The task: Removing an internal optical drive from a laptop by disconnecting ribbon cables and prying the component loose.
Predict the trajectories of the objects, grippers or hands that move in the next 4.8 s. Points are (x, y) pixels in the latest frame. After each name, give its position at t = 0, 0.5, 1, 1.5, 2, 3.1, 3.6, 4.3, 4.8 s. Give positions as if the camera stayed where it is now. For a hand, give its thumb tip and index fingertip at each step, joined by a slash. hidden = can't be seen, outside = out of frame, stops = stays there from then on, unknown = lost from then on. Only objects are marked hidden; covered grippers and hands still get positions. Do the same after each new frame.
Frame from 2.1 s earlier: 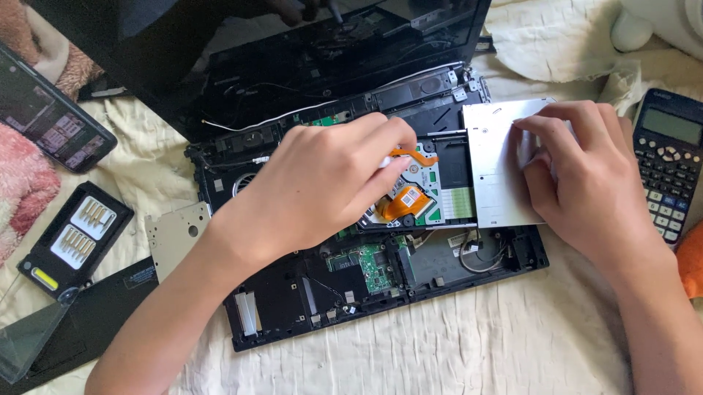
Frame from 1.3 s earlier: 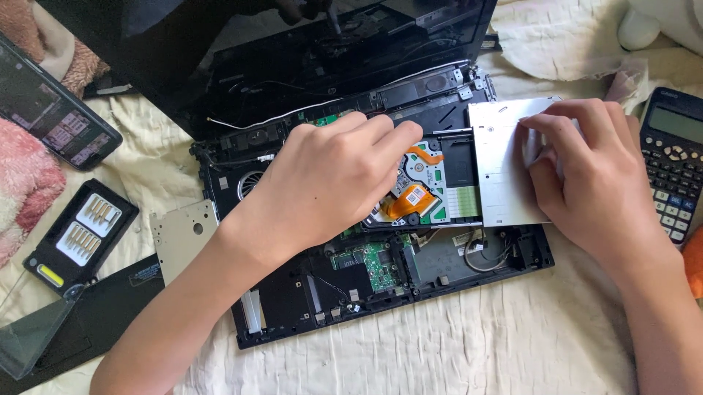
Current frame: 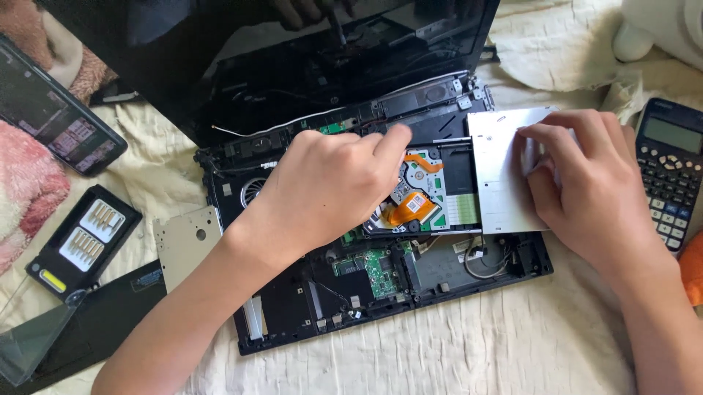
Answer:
left hand: (376, 146)/(380, 149) (388, 144)/(391, 139) (437, 162)/(382, 156) (432, 151)/(403, 135) (388, 132)/(384, 130) (405, 151)/(388, 143) (382, 153)/(395, 129) (366, 153)/(375, 138) (366, 173)/(365, 159)

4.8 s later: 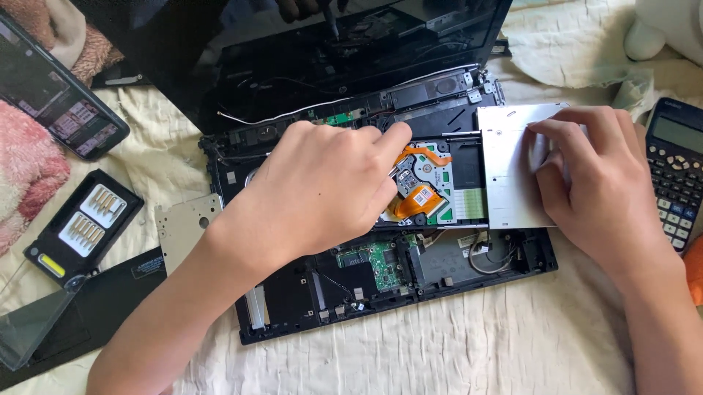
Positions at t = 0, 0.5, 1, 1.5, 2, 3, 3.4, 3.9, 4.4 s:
left hand: (378, 165)/(377, 152) (371, 159)/(376, 151) (378, 158)/(377, 143) (368, 166)/(388, 103) (383, 151)/(371, 150) (394, 159)/(373, 152) (392, 158)/(383, 150) (385, 156)/(369, 155) (383, 155)/(369, 156)

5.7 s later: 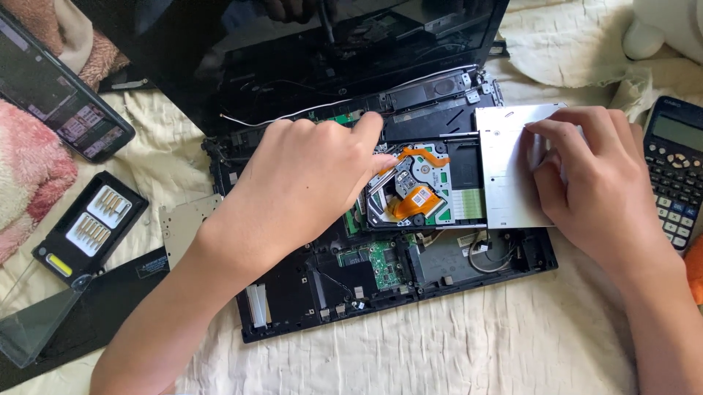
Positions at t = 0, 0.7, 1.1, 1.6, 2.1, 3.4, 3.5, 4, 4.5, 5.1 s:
left hand: (392, 151)/(347, 151) (375, 146)/(356, 155) (349, 150)/(348, 146) (338, 152)/(398, 110) (405, 147)/(397, 118) (388, 143)/(366, 146) (394, 148)/(361, 155) (391, 144)/(362, 154) (383, 138)/(383, 120) (372, 122)/(376, 114)

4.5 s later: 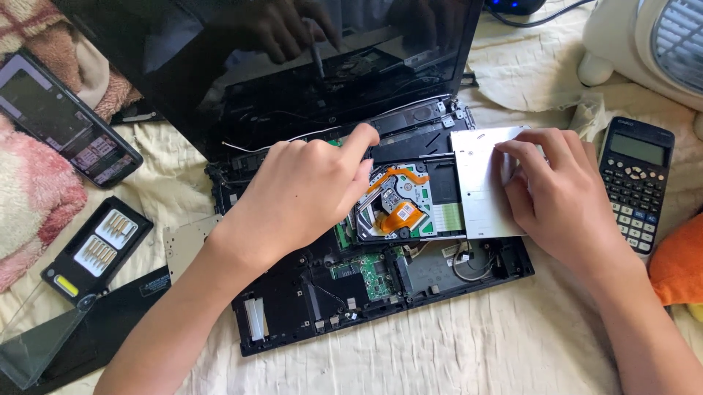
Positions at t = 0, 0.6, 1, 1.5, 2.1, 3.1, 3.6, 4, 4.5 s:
left hand: (362, 159)/(362, 143) (352, 145)/(354, 138) (346, 140)/(348, 131) (347, 157)/(355, 136) (342, 153)/(349, 132) (344, 153)/(353, 128) (346, 149)/(353, 131) (359, 132)/(351, 126) (362, 133)/(337, 148)

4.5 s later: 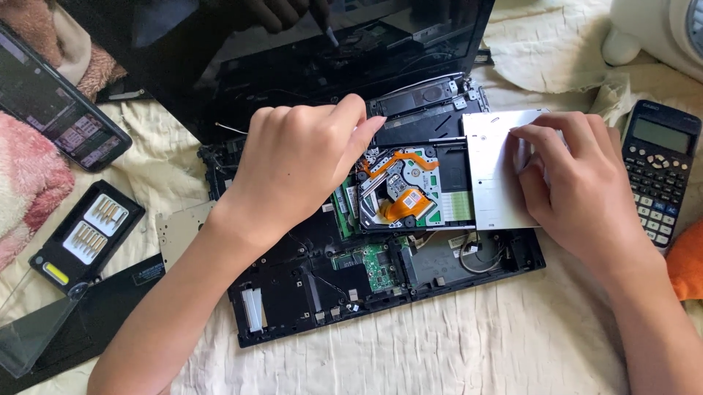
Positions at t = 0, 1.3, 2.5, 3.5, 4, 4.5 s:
small white precision screwdriver: (364, 162) (374, 155) (372, 123) (382, 155) (367, 149) (405, 172)
left hand: (372, 114)/(346, 130) (356, 136)/(362, 113) (371, 115)/(346, 125) (369, 154)/(367, 146) (385, 158)/(369, 150) (409, 182)/(382, 179)
right hand: (539, 164)/(519, 132) (540, 165)/(521, 133) (540, 165)/(524, 130) (546, 159)/(528, 131) (542, 165)/(525, 136) (405, 199)/(400, 153)

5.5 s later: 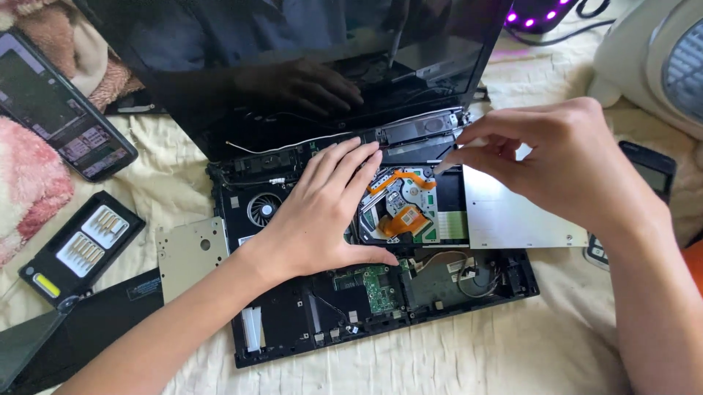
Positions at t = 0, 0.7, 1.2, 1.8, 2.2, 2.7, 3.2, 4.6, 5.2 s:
small white precision screwdriver: (448, 160) (442, 173) (443, 163) (449, 162) (439, 163) (449, 163) (433, 163) (455, 170) (439, 161)
left hand: (399, 262)/(377, 152) (400, 258)/(377, 154) (399, 254)/(377, 155) (397, 253)/(378, 155) (398, 253)/(378, 155) (399, 255)/(379, 155) (401, 255)/(381, 155) (399, 255)/(382, 157) (401, 258)/(400, 163)
right hand: (456, 155)/(464, 143) (468, 182)/(457, 175) (447, 148)/(435, 131) (441, 167)/(415, 136) (439, 164)/(419, 138) (451, 171)/(425, 135) (440, 165)/(456, 164) (459, 180)/(433, 150) (448, 168)/(441, 156)

